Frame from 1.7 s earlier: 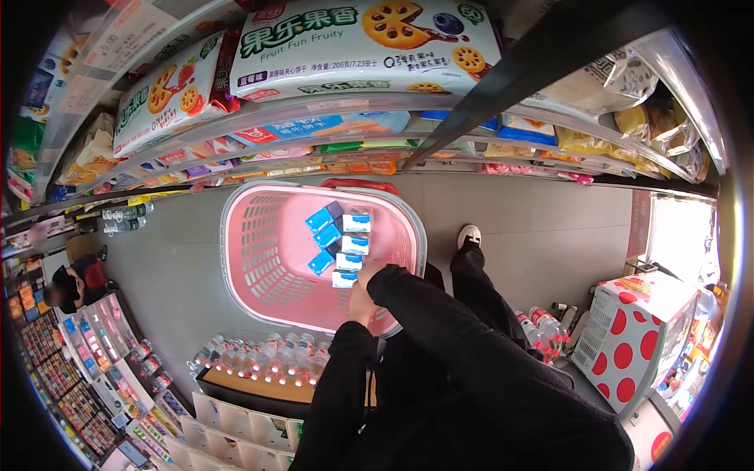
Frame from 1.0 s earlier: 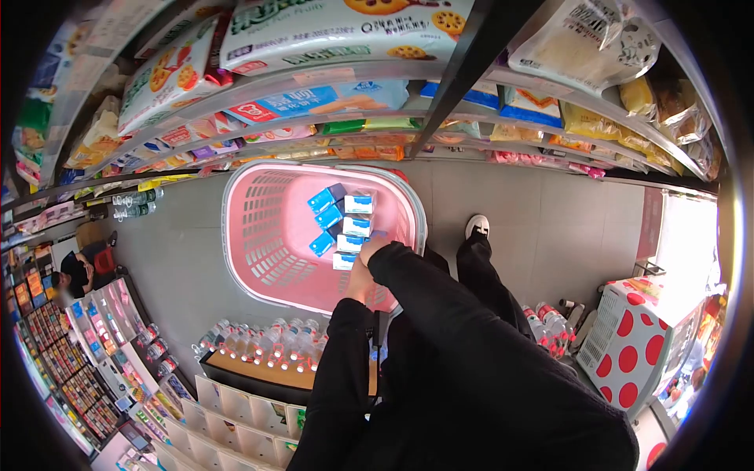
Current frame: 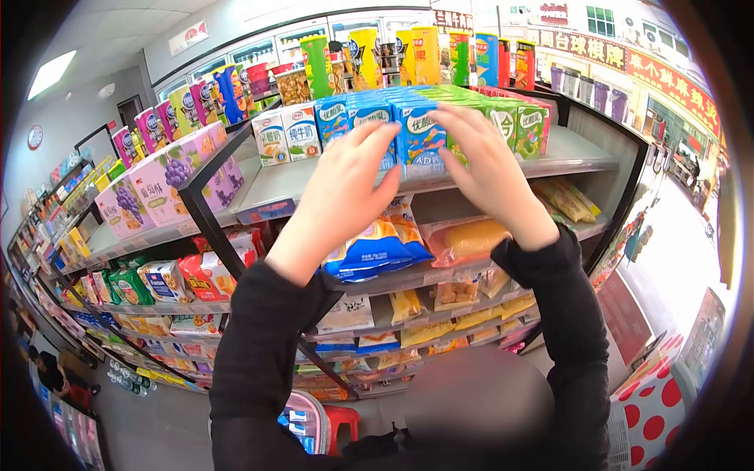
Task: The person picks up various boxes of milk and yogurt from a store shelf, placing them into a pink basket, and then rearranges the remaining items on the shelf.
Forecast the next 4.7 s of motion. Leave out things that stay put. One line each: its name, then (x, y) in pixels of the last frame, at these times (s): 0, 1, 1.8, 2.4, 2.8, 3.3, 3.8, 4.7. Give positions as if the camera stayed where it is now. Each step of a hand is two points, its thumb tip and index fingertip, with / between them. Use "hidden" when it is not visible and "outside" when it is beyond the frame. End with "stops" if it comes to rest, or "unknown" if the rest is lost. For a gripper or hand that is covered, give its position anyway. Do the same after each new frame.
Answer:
blue yogurt drink carton: (421, 137) (343, 337) (316, 435) (328, 434) hidden hidden hidden hidden
blue yogurt drink carton: hidden hidden hidden hidden hidden (348, 139) (372, 133) (249, 414)
left hand: (396, 171)/(396, 126) (293, 371)/(289, 351) (299, 432)/(290, 428) (312, 436)/(306, 424) (300, 432)/(299, 426) (294, 357)/(299, 338) (367, 146)/(349, 102) (247, 424)/(241, 407)
right hand: (446, 150)/(437, 118) (344, 354)/(304, 328) (291, 424)/(291, 423) (307, 430)/(312, 428) (286, 404)/(284, 404) (320, 316)/(300, 300) (388, 132)/(380, 113) (261, 419)/(247, 406)

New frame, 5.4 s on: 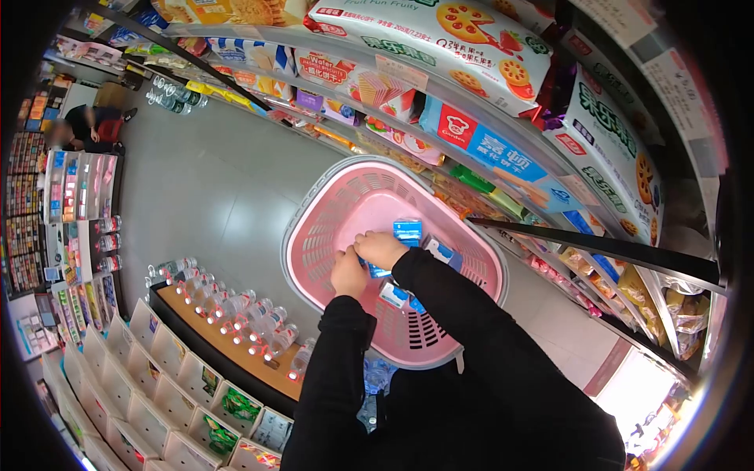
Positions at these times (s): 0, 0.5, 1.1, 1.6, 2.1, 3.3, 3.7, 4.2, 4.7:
blue yogurt drink carton: hidden hidden hidden hidden hidden (356, 297) (358, 292) (358, 288) (358, 281)
left hand: (362, 263)/(354, 249) (367, 277)/(351, 247) unknown
right hand: (364, 252)/(360, 248) (417, 275)/(408, 273) unknown

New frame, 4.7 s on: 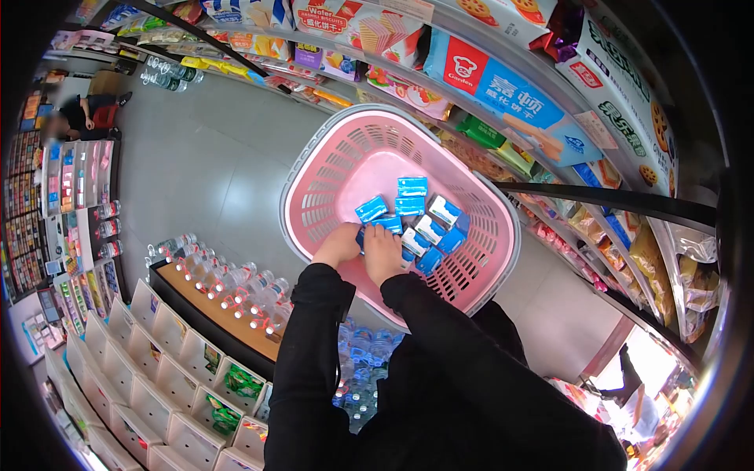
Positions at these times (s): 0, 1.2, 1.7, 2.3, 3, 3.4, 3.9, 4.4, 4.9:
blue yogurt drink carton: hidden hidden hidden hidden (401, 194) (380, 181) (389, 181) hidden hidden

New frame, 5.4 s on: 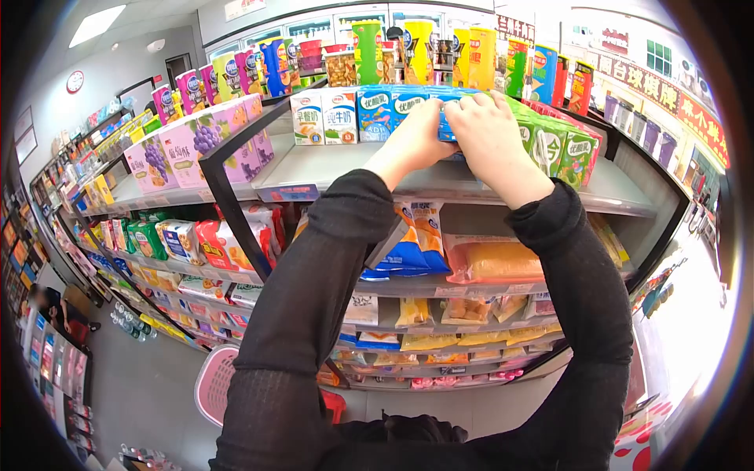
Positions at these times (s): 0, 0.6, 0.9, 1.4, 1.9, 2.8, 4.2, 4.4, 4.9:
blue yogurt drink carton: (449, 124) (340, 223) (241, 355) (229, 392) (238, 398) hidden hidden hidden hidden
blue yogurt drink carton: (408, 108) (408, 108) (408, 108) (408, 108) (408, 108) (408, 108) (391, 122) (304, 214) (221, 371)
left hand: (453, 141)/(441, 104) (286, 260)/(288, 217) (219, 366)/(215, 340) (224, 394)/(214, 384) (241, 402)/(234, 398) (282, 368)/(280, 351) (354, 145)/(357, 111) (246, 261)/(231, 223) (218, 383)/(207, 368)
right hand: (463, 129)/(458, 115) (331, 258)/(296, 216) (238, 350)/(228, 338) (221, 383)/(218, 381) (231, 400)/(231, 399) (320, 376)/(312, 366) (386, 136)/(368, 100) (319, 227)/(273, 183) (228, 376)/(216, 362)

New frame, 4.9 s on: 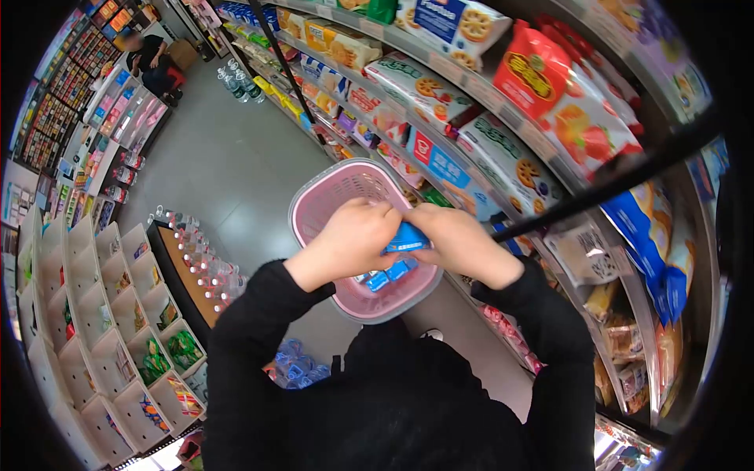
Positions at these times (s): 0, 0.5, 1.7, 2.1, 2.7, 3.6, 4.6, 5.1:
blue yogurt drink carton: (405, 238) (352, 200) hidden hidden hidden hidden hidden hidden
left hand: (392, 254)/(390, 226) (351, 207)/(344, 193) (468, 310)/(478, 297) unknown
right hand: (416, 254)/(408, 223) (358, 196)/(350, 188) (511, 337)/(504, 319) unknown

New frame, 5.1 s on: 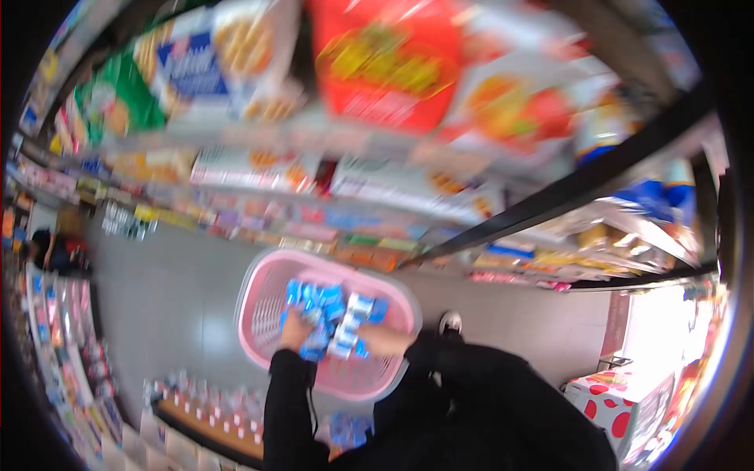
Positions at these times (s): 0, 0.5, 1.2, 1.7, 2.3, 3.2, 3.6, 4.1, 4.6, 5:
green yogurt drink carton: hidden hidden hidden (666, 318) (356, 339) hidden hidden hidden (352, 335) (352, 335)
green yogurt drink carton: hidden hidden hidden hidden hidden hidden hidden hidden (352, 328) (321, 297)
left hand: (313, 326)/(300, 304) (565, 359)/(564, 327) unknown
right hand: (363, 346)/(352, 337) (619, 354)/(618, 340) unknown

